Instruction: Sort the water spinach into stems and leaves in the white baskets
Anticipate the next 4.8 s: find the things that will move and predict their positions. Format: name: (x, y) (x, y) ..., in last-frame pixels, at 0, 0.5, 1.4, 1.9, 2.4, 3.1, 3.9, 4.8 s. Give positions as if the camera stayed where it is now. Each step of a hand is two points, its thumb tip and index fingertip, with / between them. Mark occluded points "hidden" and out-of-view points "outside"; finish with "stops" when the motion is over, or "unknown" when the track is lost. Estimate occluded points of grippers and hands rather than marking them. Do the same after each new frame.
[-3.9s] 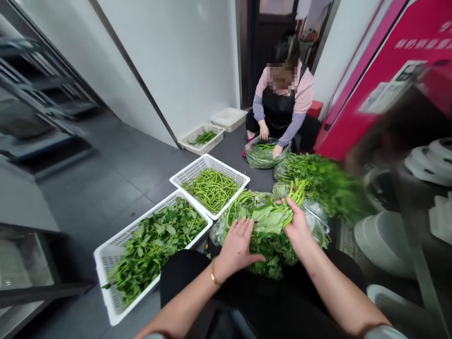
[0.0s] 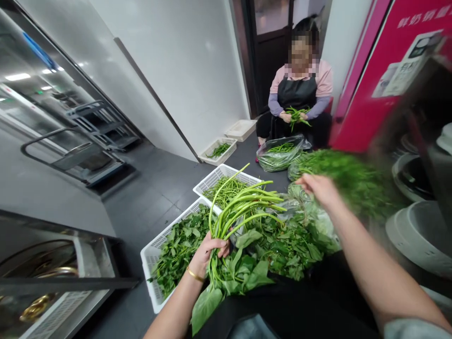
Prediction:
bunch of water spinach: (226, 237) (221, 244) (226, 239) (236, 240) (230, 238) (239, 232) (246, 233) (228, 230)
left hand: (227, 244)/(231, 237) (223, 242)/(226, 238) (226, 237)/(233, 231) (237, 247)/(243, 235) (235, 242)/(235, 238) (241, 242)/(236, 220) (241, 253)/(241, 227) (231, 236)/(230, 237)
right hand: (298, 179)/(294, 189) (297, 199)/(303, 204) (304, 187)/(306, 194) (238, 224)/(248, 227) (272, 201)/(280, 213) (245, 227)/(251, 230) (296, 200)/(299, 204) (275, 209)/(273, 205)

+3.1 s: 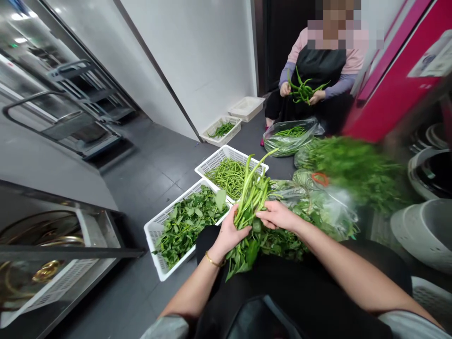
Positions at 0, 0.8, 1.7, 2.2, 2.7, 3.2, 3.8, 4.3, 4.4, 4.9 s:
bunch of water spinach: (247, 217) (254, 219) (238, 216) (263, 203) (262, 195) (261, 206) (258, 225) (263, 234) (260, 238) (240, 222)
left hand: (249, 226)/(244, 204) (247, 237)/(250, 212) (242, 222)/(240, 222) (270, 217)/(268, 203) (262, 192)/(259, 191) (251, 193)/(247, 191) (247, 206)/(246, 199) (257, 216)/(255, 208) (249, 215)/(248, 207) (211, 210)/(208, 203)
right hand: (255, 213)/(260, 216) (309, 189)/(309, 193) (285, 197)/(282, 191) (255, 193)/(254, 193) (257, 208)/(255, 196) (293, 203)/(292, 193) (286, 221)/(281, 222) (268, 239)/(268, 236) (281, 228)/(275, 220) (323, 191)/(317, 189)

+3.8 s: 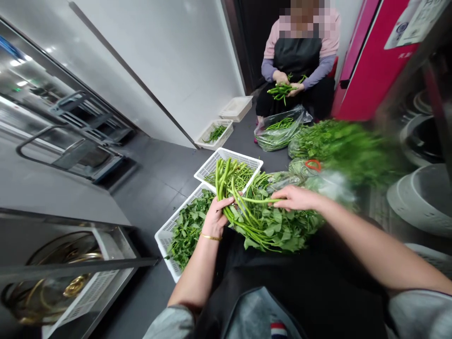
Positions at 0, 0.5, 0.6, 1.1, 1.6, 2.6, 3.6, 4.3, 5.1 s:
bunch of water spinach: (249, 215) (255, 223) (252, 226) (232, 215) (228, 222) hidden (231, 229) (231, 225) (215, 211)
left hand: (235, 200)/(235, 193) (247, 207)/(246, 201) (240, 208)/(238, 200) (203, 207)/(201, 202) (203, 215)/(201, 208) unknown
right hand: (274, 208)/(271, 209) (261, 226)/(262, 224) (272, 215)/(266, 209) (294, 172)/(290, 172) (255, 208)/(257, 211) (294, 154)/(299, 162) (261, 218)/(266, 218) (283, 179)/(281, 180) (318, 155)/(320, 162)

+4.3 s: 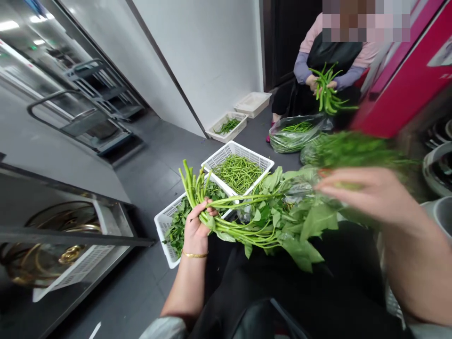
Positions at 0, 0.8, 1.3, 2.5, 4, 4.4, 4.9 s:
bunch of water spinach: (244, 224) (232, 207) (247, 220) (243, 217) (246, 225) (240, 225) (201, 248)
left hand: (208, 204)/(206, 200) (227, 204)/(223, 202) (229, 205)/(227, 204) (225, 214)/(220, 207) (236, 213)/(231, 209) (220, 215)/(218, 214) (191, 247)/(188, 244)
right hand: (320, 187)/(314, 188) (355, 167)/(355, 176) (293, 180)/(289, 191) (291, 196)/(287, 196) (262, 222)/(263, 219) (275, 180)/(274, 185) (191, 195)/(192, 184)

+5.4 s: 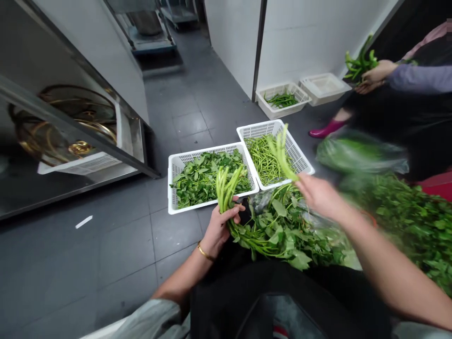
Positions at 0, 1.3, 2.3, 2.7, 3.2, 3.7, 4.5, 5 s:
bunch of water spinach: (247, 232) (301, 253) (284, 253) (294, 258) (286, 251) (279, 248) (272, 251) (263, 241)
left hand: (240, 208)/(238, 198) (307, 230)/(309, 222) (281, 225)/(281, 226) (299, 249)/(294, 243) (273, 219)/(273, 220) (267, 226)/(265, 221) (271, 233)/(272, 231) (244, 205)/(243, 212)
right hand: (291, 181)/(291, 184) (315, 268)/(302, 253) (332, 244)/(320, 246) (394, 231)/(375, 239) (425, 246)/(389, 242) (324, 285)/(318, 283) (332, 261)/(337, 263) outside/(445, 289)

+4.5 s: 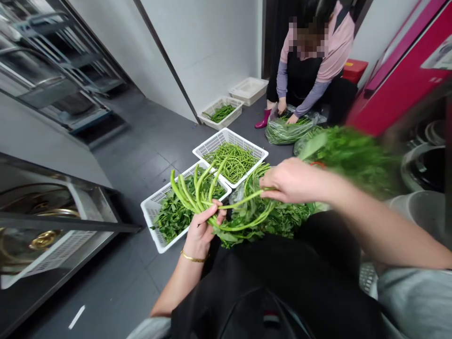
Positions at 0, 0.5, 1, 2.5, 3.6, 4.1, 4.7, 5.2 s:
bunch of water spinach: (226, 217) (220, 215) (222, 210) (236, 203) (228, 207) (230, 208) (223, 206) (227, 208)
left hand: (218, 204)/(221, 203) (192, 197)/(194, 202) (217, 200)/(217, 201) (241, 189)/(240, 193) (217, 190)/(218, 190) (223, 193)/(222, 195) (213, 194)/(213, 197) (229, 199)/(229, 197)
right hand: (255, 196)/(265, 197) (301, 171)/(298, 172) (259, 170)/(260, 179) (254, 192)/(255, 196) (278, 181)/(279, 180) (262, 187)/(264, 189) (277, 176)/(278, 182) (237, 208)/(238, 204)

